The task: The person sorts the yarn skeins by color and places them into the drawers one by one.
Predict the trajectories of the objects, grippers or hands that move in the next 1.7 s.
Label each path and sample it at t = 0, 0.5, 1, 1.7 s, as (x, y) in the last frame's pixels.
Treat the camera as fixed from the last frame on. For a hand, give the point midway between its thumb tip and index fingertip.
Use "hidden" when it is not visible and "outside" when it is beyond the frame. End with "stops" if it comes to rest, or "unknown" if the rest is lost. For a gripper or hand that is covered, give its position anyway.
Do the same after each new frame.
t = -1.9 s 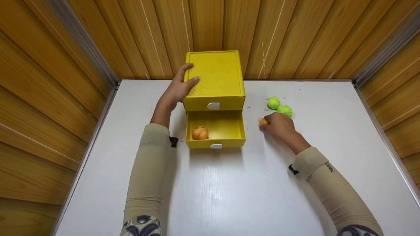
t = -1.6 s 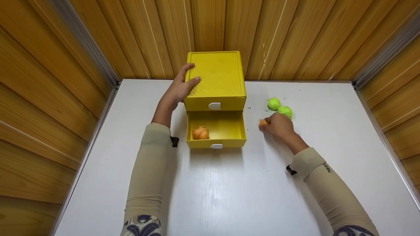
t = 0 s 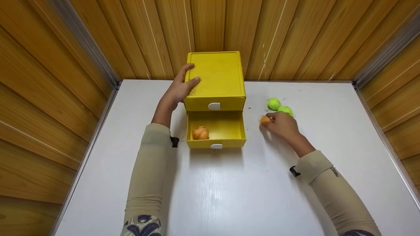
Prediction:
orange yarn ball: (265, 121) (269, 114) (261, 114) (242, 115)
right hand: (268, 122) (271, 114) (262, 115) (244, 118)

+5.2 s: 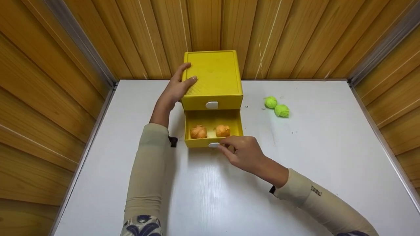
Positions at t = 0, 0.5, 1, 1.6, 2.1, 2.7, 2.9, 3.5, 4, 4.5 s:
yellow drawer with white handle: (213, 131) (213, 131) (213, 132) (213, 132) (213, 129) (212, 119) stops
right hand: (222, 149) (219, 148) (218, 149) (219, 148) (219, 141) (218, 123) stops

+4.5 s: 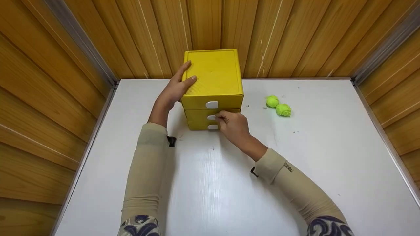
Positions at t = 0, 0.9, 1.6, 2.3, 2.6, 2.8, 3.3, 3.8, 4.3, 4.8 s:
right hand: (219, 120) (222, 124) (226, 128) (224, 130) (221, 130) (220, 129) stops

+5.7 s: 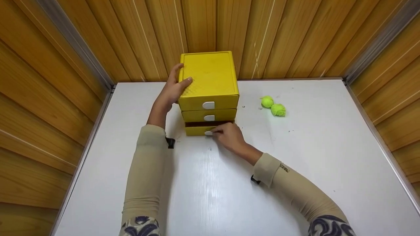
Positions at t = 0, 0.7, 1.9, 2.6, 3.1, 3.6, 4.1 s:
yellow drawer with white handle: (209, 130) (209, 133) (211, 139) stops
right hand: (216, 135) (216, 141) (218, 156) (217, 156) (227, 141) (249, 130) (270, 116)

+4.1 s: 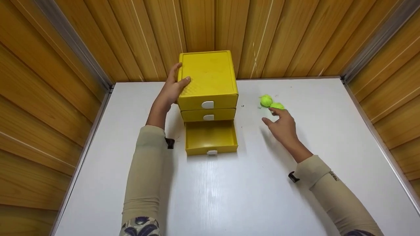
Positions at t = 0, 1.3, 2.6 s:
right hand: (270, 115) (278, 110) (279, 109)

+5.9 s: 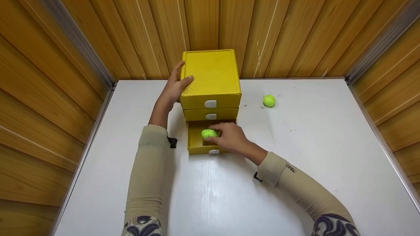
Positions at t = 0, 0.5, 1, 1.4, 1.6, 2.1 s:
neon green yarn ball: (209, 134) (201, 136) (200, 139) stops
right hand: (210, 136) (202, 139) (202, 145) (204, 146) (204, 146) (202, 141)

